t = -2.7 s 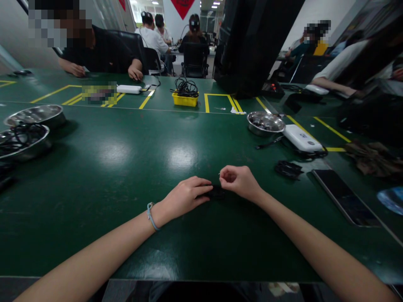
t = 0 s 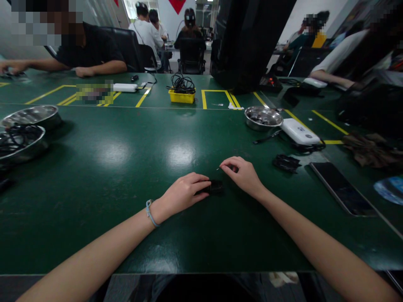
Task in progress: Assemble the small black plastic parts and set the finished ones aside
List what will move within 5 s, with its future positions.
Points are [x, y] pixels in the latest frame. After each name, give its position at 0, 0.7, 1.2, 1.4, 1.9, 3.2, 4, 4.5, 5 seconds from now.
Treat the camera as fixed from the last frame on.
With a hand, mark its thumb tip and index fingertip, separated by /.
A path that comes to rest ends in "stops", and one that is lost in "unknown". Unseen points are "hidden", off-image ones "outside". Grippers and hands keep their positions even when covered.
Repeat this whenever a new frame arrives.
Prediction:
small black bundled part: [214, 187] [212, 184] [210, 182] [209, 182] [210, 183] [213, 177] [297, 182] [306, 173] [303, 172]
small black bundled part: [288, 166] [288, 166] [288, 166] [288, 166] [288, 166] [288, 166] [288, 166] [288, 166] [283, 159]
left hand: [207, 194]/[212, 185] [205, 191]/[209, 182] [204, 190]/[208, 181] [204, 190]/[208, 181] [205, 190]/[209, 182] [207, 183]/[211, 176] [272, 184]/[285, 175] [216, 190]/[227, 177] [197, 190]/[206, 180]
right hand: [223, 168]/[220, 170] [221, 173]/[221, 174] [213, 183]/[212, 185] [212, 183]/[212, 186] [214, 184]/[210, 186] [218, 182]/[213, 179] [284, 187]/[292, 190] [301, 181]/[305, 182] [279, 160]/[280, 155]

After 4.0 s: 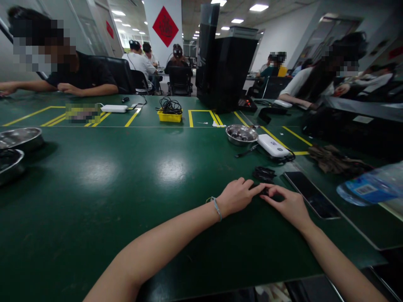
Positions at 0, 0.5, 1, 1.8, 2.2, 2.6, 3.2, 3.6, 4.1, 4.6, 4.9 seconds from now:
small black bundled part: [267, 192] [276, 183] [273, 183] [269, 182] stops
small black bundled part: [265, 177] [265, 177] [261, 171] [189, 187] [185, 187] [186, 188] [184, 186] [195, 208] [192, 204] [186, 203] [186, 203]
left hand: [252, 195]/[263, 186] [202, 205]/[212, 191] [184, 207]/[192, 196] [188, 193]/[193, 182] [185, 189]/[189, 180] [187, 190]/[190, 177] [184, 189]/[188, 178] [191, 216]/[198, 203] [191, 215]/[196, 198] stops
right hand: [264, 197]/[271, 200] [277, 190]/[281, 191] [258, 171]/[260, 167] [196, 193]/[191, 186] [196, 194]/[190, 190] [194, 196]/[189, 189] [201, 187]/[199, 182] [205, 187]/[205, 189] [208, 200]/[209, 202] [194, 202]/[192, 203] [194, 204]/[192, 205]

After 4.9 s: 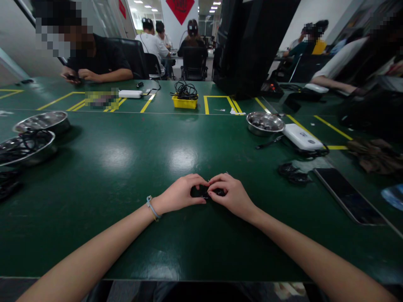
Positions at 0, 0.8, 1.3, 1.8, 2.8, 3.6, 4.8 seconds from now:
small black bundled part: [203, 192] [205, 193] [212, 193] [217, 199] [213, 189] stops
left hand: [206, 203]/[210, 188] [205, 200]/[212, 188] [207, 202]/[213, 194] [208, 205]/[216, 196] [204, 195]/[213, 187] stops
right hand: [211, 193]/[209, 195] [210, 194]/[208, 195] [215, 181]/[215, 182] [227, 183]/[227, 187] [212, 189]/[210, 192] [215, 186]/[215, 188] [238, 192]/[236, 195]

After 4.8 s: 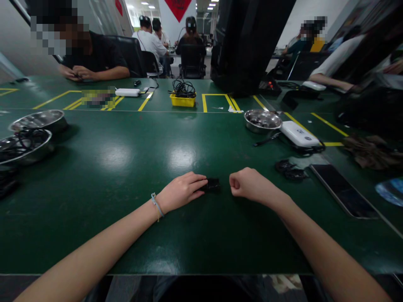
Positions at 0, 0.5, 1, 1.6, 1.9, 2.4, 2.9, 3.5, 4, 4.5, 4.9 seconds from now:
small black bundled part: [211, 184] [209, 183] [208, 183] [209, 183] [208, 183] [208, 182] [205, 178] [198, 167] [198, 177] [207, 181] [207, 181]
left hand: [203, 192]/[209, 183] [204, 193]/[208, 184] [204, 193]/[208, 184] [204, 193]/[208, 184] [204, 192]/[208, 184] [202, 191]/[207, 182] [201, 184]/[202, 180] [192, 171]/[194, 169] [197, 183]/[200, 176] [201, 191]/[206, 182] [202, 191]/[206, 182]
right hand: [236, 188]/[234, 191] [215, 185]/[213, 187] [213, 184]/[211, 188] [213, 185]/[211, 188] [213, 187]/[210, 187] [213, 188]/[208, 186] [223, 173]/[218, 173] [207, 185]/[206, 181] [212, 189]/[212, 191] [213, 181]/[213, 183] [210, 183]/[209, 185]

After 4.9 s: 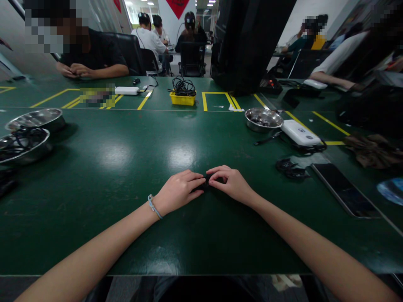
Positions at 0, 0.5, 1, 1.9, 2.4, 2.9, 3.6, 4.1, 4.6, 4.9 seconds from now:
small black bundled part: [207, 180] [207, 181] [207, 182] [197, 172] [144, 163] [101, 157] stops
small black bundled part: [285, 165] [285, 165] [285, 165] [285, 165] [285, 165] [285, 165] [257, 160] [205, 172] stops
left hand: [202, 191]/[206, 182] [203, 191]/[207, 182] [202, 191]/[206, 182] [192, 181]/[196, 173] [140, 174]/[143, 165] [99, 164]/[96, 158] [168, 164]/[166, 148] [204, 179]/[208, 168] [203, 171]/[204, 161] [200, 171]/[201, 161]
right hand: [211, 182]/[210, 185] [210, 183]/[209, 185] [211, 185]/[207, 186] [202, 178]/[197, 176] [155, 169]/[147, 164] [236, 166]/[231, 159] [255, 161]/[251, 160] [211, 171]/[208, 167] [207, 179]/[204, 163] [209, 180]/[208, 164]

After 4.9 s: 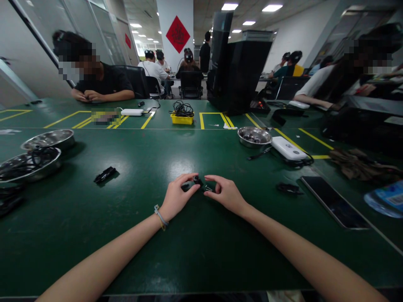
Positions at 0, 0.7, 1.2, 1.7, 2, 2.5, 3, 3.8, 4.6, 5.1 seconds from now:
small black bundled part: [201, 185] [204, 197] [203, 198] [202, 197] [202, 197] [201, 199] [200, 199] [208, 198] stops
left hand: [198, 185]/[198, 176] [205, 202]/[207, 191] [204, 205]/[207, 193] stops
right hand: [207, 194]/[205, 179] [222, 190]/[221, 191] [211, 193]/[211, 195] [207, 196]/[207, 198] [206, 198]/[206, 199] [208, 196]/[207, 198] [207, 198]/[207, 200] [207, 199]/[206, 200] [321, 202]/[342, 203] [311, 190]/[342, 185]

